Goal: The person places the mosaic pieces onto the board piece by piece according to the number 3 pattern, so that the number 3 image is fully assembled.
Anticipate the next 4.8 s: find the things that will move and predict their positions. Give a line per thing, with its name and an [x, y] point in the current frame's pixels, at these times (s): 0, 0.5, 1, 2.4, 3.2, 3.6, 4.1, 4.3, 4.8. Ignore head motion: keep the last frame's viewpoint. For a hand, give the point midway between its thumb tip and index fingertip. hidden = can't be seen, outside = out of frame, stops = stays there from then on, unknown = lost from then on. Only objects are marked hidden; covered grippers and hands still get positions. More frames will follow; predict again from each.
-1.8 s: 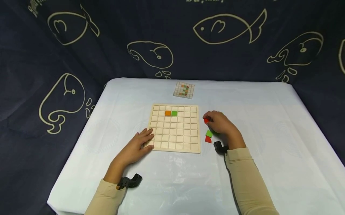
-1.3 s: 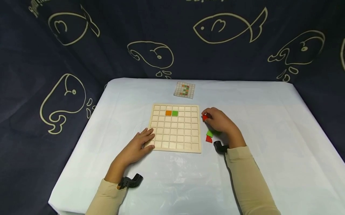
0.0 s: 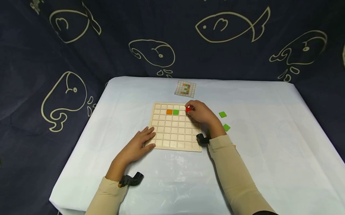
red quarter-circle tile: [189, 110] [184, 110] [182, 112] stops
right hand: [187, 109] [182, 109] [181, 112] [180, 113] [188, 110] [203, 108] [220, 109] [222, 110] [222, 113]

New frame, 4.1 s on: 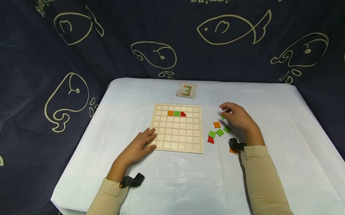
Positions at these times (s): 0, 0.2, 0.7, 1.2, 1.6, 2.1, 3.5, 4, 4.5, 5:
green square tile: [223, 117] [223, 117] [223, 117] [224, 116] [224, 116] [224, 116] [223, 116] [223, 115] [218, 112] [212, 113]
right hand: [221, 111] [224, 111] [224, 114] [224, 115] [224, 116] [225, 116] [225, 116] [224, 115] [219, 112] [213, 113]

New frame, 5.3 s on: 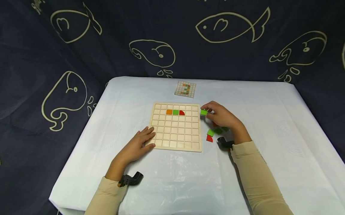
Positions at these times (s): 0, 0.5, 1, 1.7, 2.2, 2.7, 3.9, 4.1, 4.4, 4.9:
green square tile: [204, 112] [191, 112] [183, 114] [182, 118] stops
right hand: [204, 112] [191, 112] [184, 115] [182, 117] [182, 118] [181, 118] [195, 115] [202, 114] [215, 117] [226, 125]

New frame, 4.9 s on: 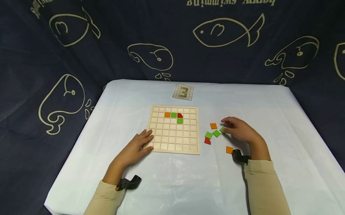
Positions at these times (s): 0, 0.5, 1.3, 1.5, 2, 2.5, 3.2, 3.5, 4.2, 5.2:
green square tile: [223, 130] [223, 130] [224, 129] [224, 129] [225, 129] [225, 128] [219, 123] [211, 121] [192, 121] [177, 124]
right hand: [223, 127] [225, 130] [225, 130] [226, 130] [226, 130] [226, 129] [220, 123] [212, 122] [192, 121] [177, 123]

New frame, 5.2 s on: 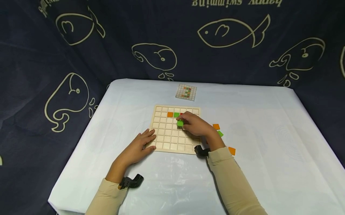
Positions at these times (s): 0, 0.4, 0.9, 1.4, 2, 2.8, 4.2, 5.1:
right hand: [180, 123] [178, 123] [177, 125] [175, 126] [175, 126] [184, 123] [215, 124] [216, 126]

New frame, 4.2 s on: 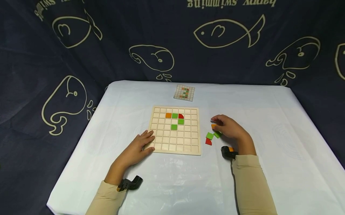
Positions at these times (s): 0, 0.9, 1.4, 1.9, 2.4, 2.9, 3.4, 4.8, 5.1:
orange square tile: [214, 127] [215, 126] [214, 125] [211, 124] [202, 123] [194, 124] [187, 125] [182, 127] [181, 127]
right hand: [213, 124] [214, 126] [215, 126] [212, 124] [203, 124] [194, 124] [188, 125] [181, 127] [181, 128]

